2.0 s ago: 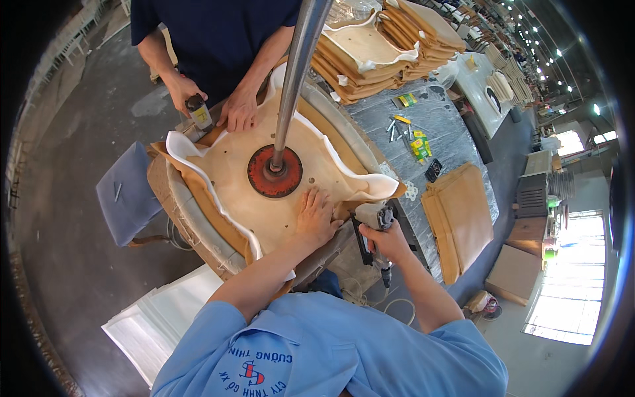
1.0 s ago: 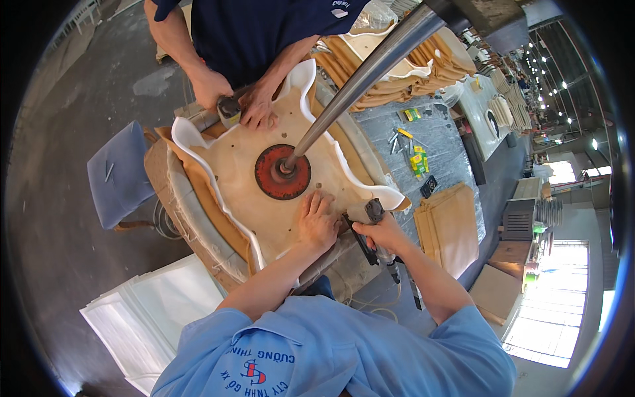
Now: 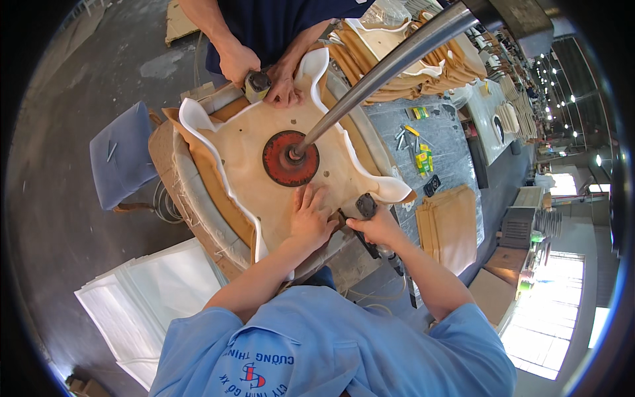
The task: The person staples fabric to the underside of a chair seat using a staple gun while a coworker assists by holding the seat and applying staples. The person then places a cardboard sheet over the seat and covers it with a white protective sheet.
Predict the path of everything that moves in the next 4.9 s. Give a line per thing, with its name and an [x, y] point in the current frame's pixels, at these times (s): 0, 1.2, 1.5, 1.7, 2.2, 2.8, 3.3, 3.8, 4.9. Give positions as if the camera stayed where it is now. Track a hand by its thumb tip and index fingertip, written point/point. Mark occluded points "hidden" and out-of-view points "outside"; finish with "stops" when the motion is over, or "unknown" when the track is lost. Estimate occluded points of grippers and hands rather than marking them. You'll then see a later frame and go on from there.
gray pneumatic staple gun: [363, 217] [355, 225] [352, 225] [351, 224] [346, 228] [340, 230] [360, 275] [364, 301] [408, 249]
left hand: [335, 219]/[331, 214] [324, 217]/[323, 214] [324, 218]/[324, 214] [318, 219]/[319, 218] [318, 220]/[319, 217] [291, 214]/[298, 210] [274, 265]/[282, 255] [309, 284]/[317, 257] [318, 235]/[317, 233]
right hand: [347, 222]/[354, 218] [340, 232]/[346, 229] [337, 235]/[343, 231] [337, 232]/[342, 229] [331, 237]/[338, 236] [324, 239]/[333, 238] [343, 279]/[352, 257] [353, 298]/[363, 289] [399, 241]/[402, 243]

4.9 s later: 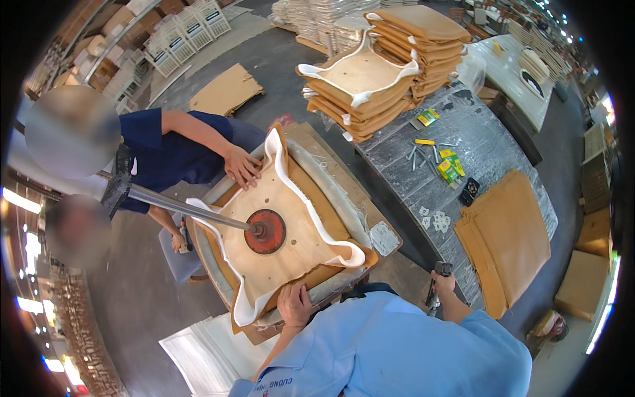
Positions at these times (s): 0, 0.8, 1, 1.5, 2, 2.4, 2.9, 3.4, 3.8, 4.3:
gray pneumatic staple gun: [440, 278] [443, 285] [443, 289] [429, 311] [443, 287] [446, 232] [442, 214] stops
left hand: [304, 286]/[303, 284] [311, 285]/[311, 282] [314, 293]/[313, 285] [322, 299]/[321, 286] [345, 299]/[341, 280] [355, 296]/[337, 275] [364, 245]/[333, 235] [356, 249]/[327, 236] [356, 249]/[327, 238] [352, 252]/[325, 241]
right hand: [429, 271]/[436, 272] [433, 279]/[439, 278] [435, 283]/[441, 282] [420, 307]/[426, 305] [434, 281]/[439, 279] [439, 226]/[443, 225] [437, 203]/[439, 204] [439, 213]/[444, 217] [473, 227]/[478, 222] [478, 226]/[479, 218]

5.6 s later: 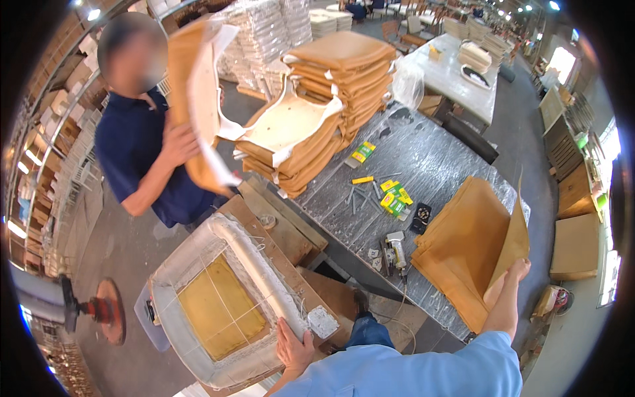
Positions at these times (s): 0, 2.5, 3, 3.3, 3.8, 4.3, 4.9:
tan upholstery sheet: [512, 243] hidden [328, 275] [276, 281] [298, 388] [181, 320] [92, 286]
left hand: [309, 331]/[278, 316] [236, 368]/[235, 366] [241, 360]/[242, 355] [259, 352]/[286, 347] [180, 389]/[192, 378] [100, 325]/[106, 322] [64, 309]/[72, 310]

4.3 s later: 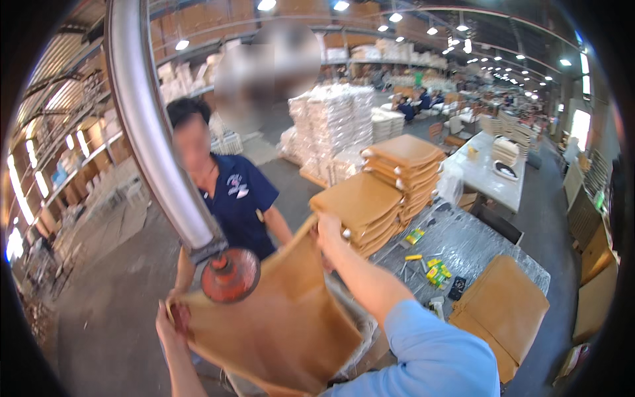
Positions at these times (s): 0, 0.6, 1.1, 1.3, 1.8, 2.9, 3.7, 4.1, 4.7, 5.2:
tan upholstery sheet: [273, 318] [206, 252] [249, 288] [266, 336] [279, 345] [284, 346] [279, 349] [278, 347] [258, 369] [258, 369]
left hand: [149, 301]/[159, 302] [111, 262]/[121, 269] [165, 330]/[177, 330] [211, 390]/[219, 386] outside outside outside [318, 391]/[307, 376] outside outside
right hand: [309, 218]/[308, 218] [284, 176]/[282, 176] [321, 230]/[319, 231] [354, 287]/[351, 288] [375, 324]/[374, 327] [374, 328]/[373, 330] [374, 326]/[373, 328] [380, 319]/[382, 315] [326, 387]/[318, 380] [331, 375]/[323, 368]

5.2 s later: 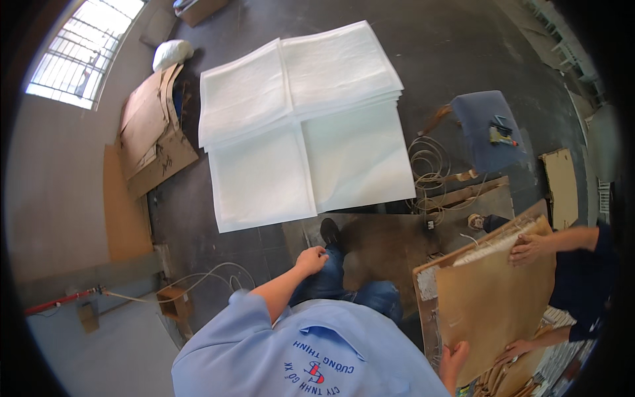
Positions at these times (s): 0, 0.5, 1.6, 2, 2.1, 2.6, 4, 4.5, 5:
plywood seat board with white foam sheet: [260, 177] [260, 177] [264, 181] [261, 175] [251, 166] [235, 140] [273, 145] [231, 187] [257, 210]
left hand: [330, 256]/[325, 250] [301, 226]/[287, 204] [292, 200]/[294, 181] [275, 197]/[280, 174] [263, 182]/[264, 160] [238, 124]/[239, 114] [261, 139]/[251, 128] [146, 212]/[151, 186] [166, 192]/[185, 160]
right hand: [445, 348]/[457, 348] [448, 358]/[462, 356] [458, 361]/[472, 358] [452, 365]/[466, 359] [448, 369]/[461, 362] [444, 363]/[461, 349] [281, 181]/[288, 168] [378, 87]/[388, 72] [321, 255]/[304, 228]

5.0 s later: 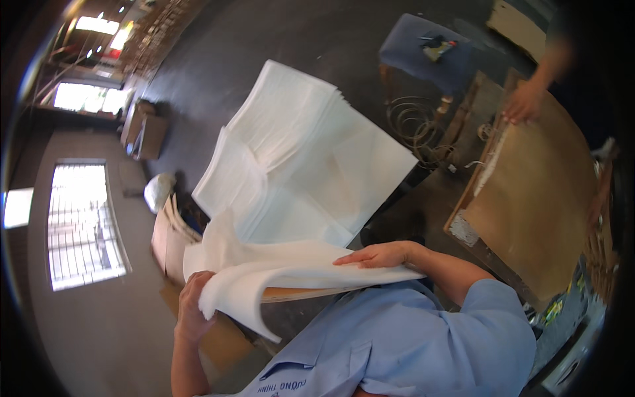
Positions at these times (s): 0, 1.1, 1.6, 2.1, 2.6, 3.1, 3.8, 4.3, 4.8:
plywood seat board with white foam sheet: [293, 273] [351, 171] [461, 140] [576, 201] [607, 202] [579, 198] [556, 195] stops
left hand: [217, 305]/[213, 278] [400, 265]/[393, 237] [330, 159]/[340, 144] [478, 148]/[485, 136] [545, 134]/[554, 124] [515, 166]/[521, 164] [497, 186]/[498, 172] [492, 186]/[488, 179] [497, 194]/[489, 181]
right hand: [353, 276]/[333, 263] [376, 189]/[370, 184] [542, 284]/[530, 253] [587, 298]/[587, 271] unknown

